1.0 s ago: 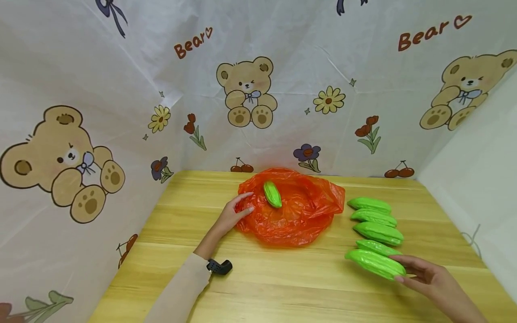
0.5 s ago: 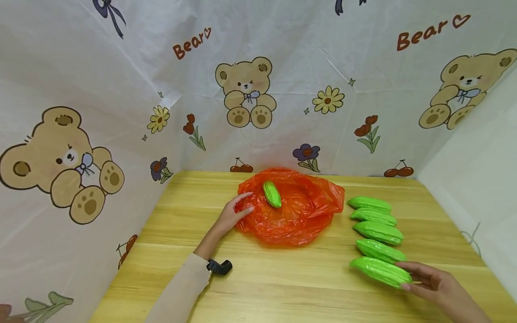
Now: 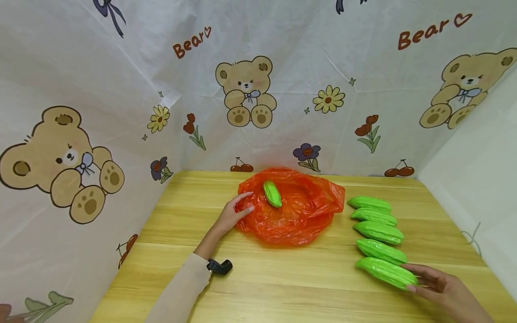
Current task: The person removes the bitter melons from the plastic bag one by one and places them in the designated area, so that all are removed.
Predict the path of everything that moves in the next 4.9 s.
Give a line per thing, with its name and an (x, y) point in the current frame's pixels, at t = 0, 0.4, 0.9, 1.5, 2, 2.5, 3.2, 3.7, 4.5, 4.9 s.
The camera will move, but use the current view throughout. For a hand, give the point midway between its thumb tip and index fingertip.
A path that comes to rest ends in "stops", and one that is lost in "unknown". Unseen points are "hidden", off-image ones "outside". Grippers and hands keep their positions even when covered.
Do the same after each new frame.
right hand: (410, 278) (414, 280) (415, 277) (414, 273) (414, 272) (417, 273) (420, 273) (418, 267) (400, 254) (376, 242)

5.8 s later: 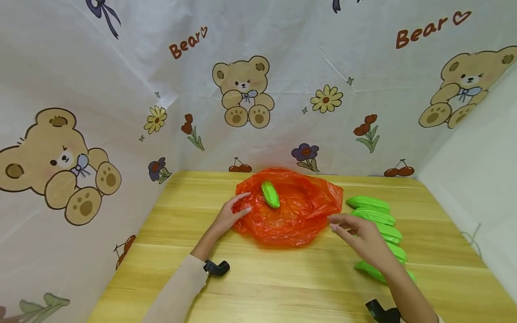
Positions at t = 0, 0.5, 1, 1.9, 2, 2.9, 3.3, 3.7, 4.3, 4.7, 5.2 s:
right hand: (332, 224) (310, 216) (295, 212) (281, 200) (281, 199) (277, 194) stops

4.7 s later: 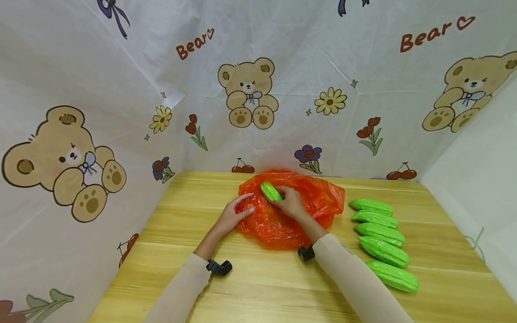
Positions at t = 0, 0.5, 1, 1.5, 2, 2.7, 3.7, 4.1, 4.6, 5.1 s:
green bitter melon: (272, 193) (272, 193) (275, 193) (277, 193) (281, 196) (292, 206) (320, 217) (330, 222) (338, 228) (353, 237)
right hand: (277, 195) (277, 195) (280, 194) (283, 195) (287, 199) (299, 210) (330, 221) (339, 225) (348, 230) (364, 240)

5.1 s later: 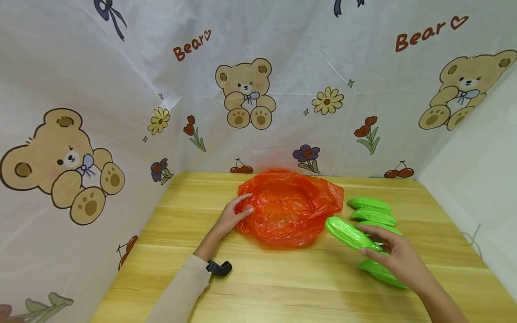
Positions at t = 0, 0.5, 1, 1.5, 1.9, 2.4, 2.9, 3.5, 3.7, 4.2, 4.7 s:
green bitter melon: (351, 235) (366, 255) (378, 274) (389, 286) (392, 296) (394, 300) (396, 294) (395, 288) stops
right hand: (362, 238) (378, 258) (391, 277) (402, 292) (406, 299) (407, 303) (408, 301) (416, 296) (417, 294) (414, 294) (416, 277)

